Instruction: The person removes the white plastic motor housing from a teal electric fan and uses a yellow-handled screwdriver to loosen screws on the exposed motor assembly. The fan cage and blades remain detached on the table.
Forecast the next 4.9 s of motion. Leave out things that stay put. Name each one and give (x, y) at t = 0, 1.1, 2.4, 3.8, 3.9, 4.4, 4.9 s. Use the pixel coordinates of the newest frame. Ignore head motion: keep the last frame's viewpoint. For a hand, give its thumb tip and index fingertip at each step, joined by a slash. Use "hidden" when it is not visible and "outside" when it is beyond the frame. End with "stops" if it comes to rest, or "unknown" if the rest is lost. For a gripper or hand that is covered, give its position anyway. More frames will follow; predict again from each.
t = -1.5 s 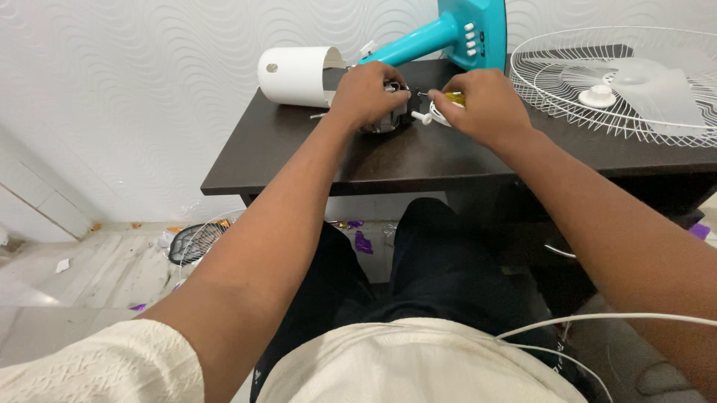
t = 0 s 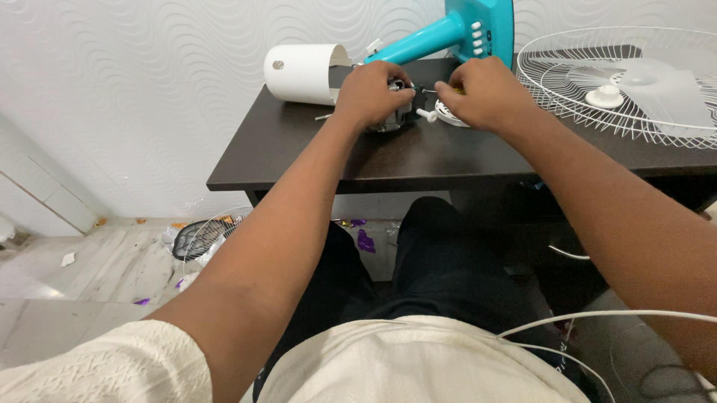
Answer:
right hand: (442, 93)/(459, 97) (447, 100)/(460, 77) (438, 89)/(452, 90) (436, 88)/(450, 80) stops

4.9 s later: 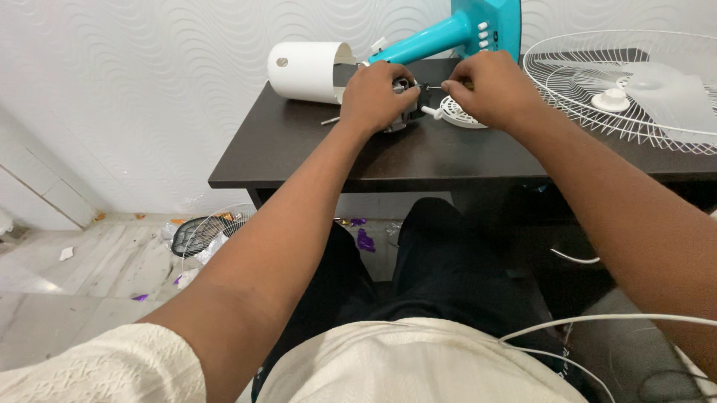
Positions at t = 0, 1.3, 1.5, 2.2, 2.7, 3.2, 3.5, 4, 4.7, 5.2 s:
yellow-handled screwdriver: (459, 86) (461, 92) (458, 98) (462, 97) (463, 104) (464, 95) (461, 91) stops
right hand: (447, 90)/(456, 83) (465, 93)/(465, 93) (462, 99)/(463, 102) (459, 101)/(465, 96) (445, 96)/(452, 96) (446, 95)/(457, 93) (443, 96)/(465, 89) (439, 95)/(460, 92) (453, 97)/(452, 78) (446, 93)/(458, 88)

